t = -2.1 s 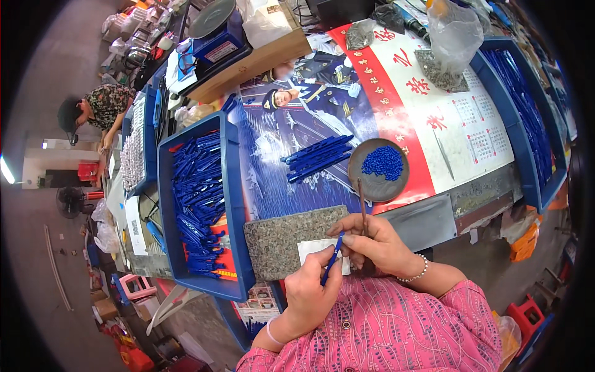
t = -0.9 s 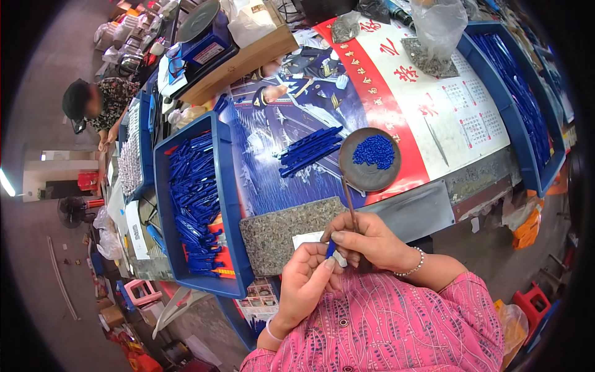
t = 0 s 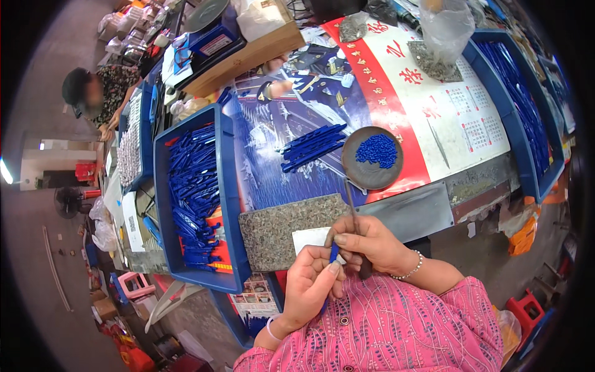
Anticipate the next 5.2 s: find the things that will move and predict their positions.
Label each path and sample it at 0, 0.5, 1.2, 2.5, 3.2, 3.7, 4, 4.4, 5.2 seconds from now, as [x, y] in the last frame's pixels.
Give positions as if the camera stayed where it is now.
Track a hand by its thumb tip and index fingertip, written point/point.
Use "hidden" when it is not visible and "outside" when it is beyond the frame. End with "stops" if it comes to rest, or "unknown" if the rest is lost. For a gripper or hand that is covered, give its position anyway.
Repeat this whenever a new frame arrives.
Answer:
blue plastic hooked strip: [332, 259] [335, 263] [335, 265] [317, 256] [317, 249] stops
dark-handled screwdriver: [356, 226] [362, 232] [365, 227] [401, 142] stops
metal tweezers: [439, 144] [439, 144] [439, 144] [441, 130] [333, 232] [333, 226] [333, 225] [332, 228] [331, 240]
left hand: [334, 263]/[334, 259] [338, 269]/[337, 264] [343, 265]/[334, 257] [324, 259]/[314, 253] stops
right hand: [339, 237]/[331, 242] [341, 241]/[335, 249] [347, 235]/[333, 239] [453, 137]/[444, 120] [330, 240]/[330, 231] [327, 235]/[329, 227] [326, 235]/[328, 227] [325, 236]/[326, 230] [323, 247]/[322, 239]

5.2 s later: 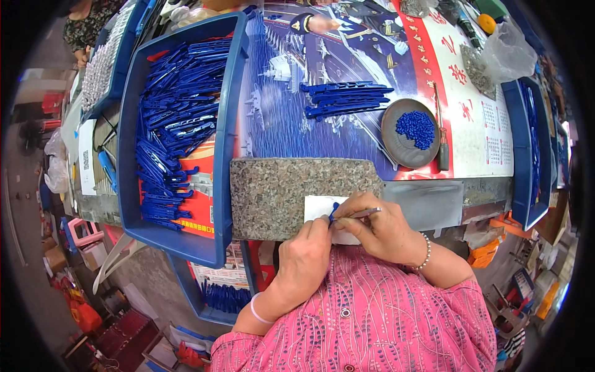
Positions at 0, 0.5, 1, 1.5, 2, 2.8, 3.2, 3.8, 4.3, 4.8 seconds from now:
blue plastic hooked strip: [331, 217] [329, 217] [328, 217] [332, 212] [332, 216] [331, 212] [324, 232] [312, 259] [314, 257] [329, 241]
dark-handled screwdriver: [441, 128] [441, 128] [441, 128] [441, 128] [441, 128] [441, 128] [441, 128] [442, 129] [474, 159] [367, 258]
metal tweezers: [358, 215] [361, 200] [360, 203] [353, 221] [363, 207] [354, 222] [478, 143] [472, 144] stops
left hand: [329, 232]/[324, 226] [328, 229]/[323, 224] [327, 229]/[324, 224] [326, 232]/[323, 227] [328, 229]/[325, 226] [326, 229]/[323, 226] [324, 241]/[328, 236] [317, 249]/[329, 237] [315, 253]/[324, 243] [332, 246]/[342, 248]
right hand: [345, 221]/[347, 212] [350, 207]/[351, 199] [348, 212]/[350, 205] [341, 225]/[342, 216] [350, 214]/[353, 208] [344, 222]/[344, 213] [478, 140]/[479, 129] [444, 146]/[450, 125] [457, 171]/[460, 146] [339, 251]/[342, 241]

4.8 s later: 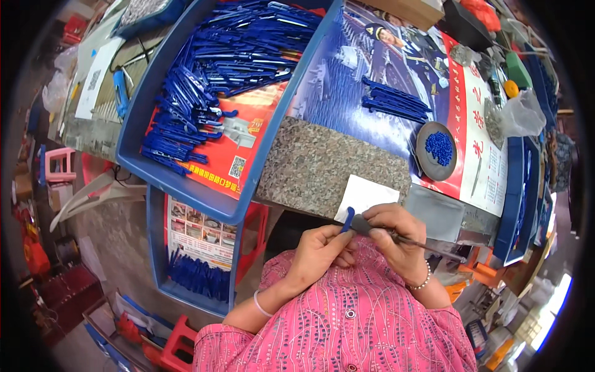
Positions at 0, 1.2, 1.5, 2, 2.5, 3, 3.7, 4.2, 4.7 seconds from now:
blue plastic hooked strip: [345, 228] [346, 234] [355, 246] [352, 259] [352, 255] [356, 248] [281, 259] [166, 263] hidden
dark-handled screwdriver: [402, 239] [414, 229] [402, 219] [404, 213] [402, 210] [399, 216] [323, 249] [272, 249] [284, 260]
left hand: [348, 233]/[355, 238] [341, 238]/[353, 236] [353, 252]/[360, 241] [361, 238]/[368, 242] [359, 232]/[368, 244] [356, 250]/[359, 242] [255, 255]/[287, 231] [170, 262]/[168, 257] [171, 261]/[167, 254]
right hand: [371, 231]/[374, 222] [394, 219]/[387, 217] [372, 231]/[364, 227] [379, 221]/[373, 225] [377, 219]/[371, 226] [371, 222]/[367, 226] [313, 228]/[319, 231] [268, 266]/[266, 255] [288, 277]/[284, 266]

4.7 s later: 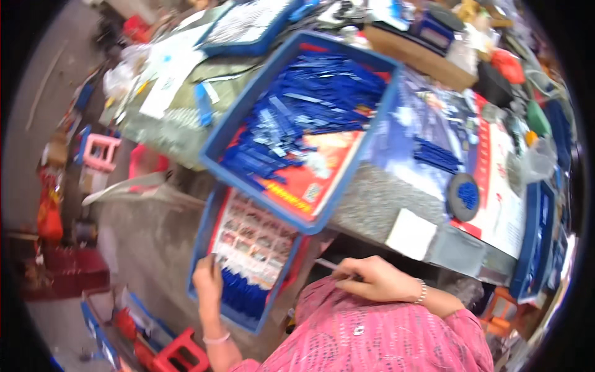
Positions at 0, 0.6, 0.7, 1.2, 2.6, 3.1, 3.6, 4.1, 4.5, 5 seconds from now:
dark-handled screwdriver: [342, 271] [426, 273] [441, 269] [430, 252] hidden [477, 213] [457, 199] [481, 227] [466, 230] [460, 232]
left hand: [217, 266]/[215, 258] [523, 339]/[523, 320] unknown
right hand: [341, 287]/[338, 278] [414, 279]/[411, 271] [424, 276]/[419, 269] [429, 270]/[423, 266] [447, 249]/[444, 242] [473, 217]/[474, 213] [460, 208]/[464, 207] [462, 237]/[465, 234] [452, 244]/[449, 239] [451, 245]/[444, 243]

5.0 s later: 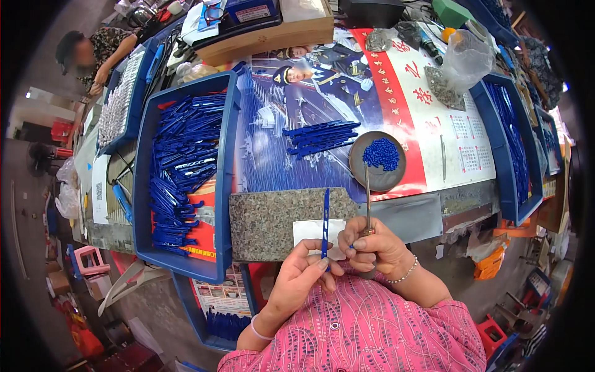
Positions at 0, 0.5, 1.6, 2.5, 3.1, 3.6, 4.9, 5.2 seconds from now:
dark-handled screwdriver: [368, 221] [367, 219] [348, 256] [350, 239] [356, 242] [352, 239] [365, 260] [352, 255]
blue plastic hooked strip: [325, 229] [325, 229] [335, 226] [337, 243] [340, 246] [325, 240] stops
left hand: [322, 261]/[328, 247] [324, 259]/[328, 249] [326, 262]/[322, 244] [327, 274]/[324, 260] [334, 274]/[329, 270] [322, 272]/[332, 273] [328, 265]/[340, 267] [325, 272]/[336, 276]
right hand: [358, 243]/[351, 242] [349, 242]/[345, 238] [332, 256]/[338, 242] [332, 260]/[331, 243] [335, 259]/[333, 252] [342, 238]/[337, 236] [347, 253]/[345, 254] [355, 244]/[343, 234]

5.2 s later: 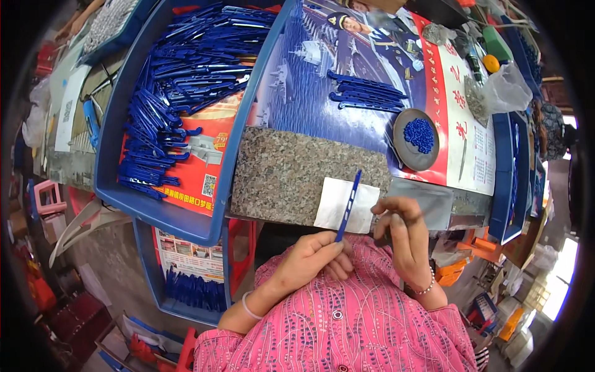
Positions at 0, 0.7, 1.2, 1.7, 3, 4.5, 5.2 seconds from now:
dark-handled screwdriver: [389, 231] [381, 203] [412, 201] [394, 208] outside [386, 254] [402, 260]
blue plastic hooked strip: [349, 207] [353, 220] [369, 219] [356, 226] [174, 280] hidden hidden
left hand: [340, 244]/[348, 252] [332, 235]/[346, 243] [345, 242]/[336, 233] [339, 251]/[331, 245] [180, 272]/[175, 261] [199, 120]/[202, 111] [348, 80]/[346, 81]
right hand: [394, 218]/[384, 205] [357, 212]/[353, 211] [388, 204]/[384, 200] [375, 210]/[369, 206] unknown

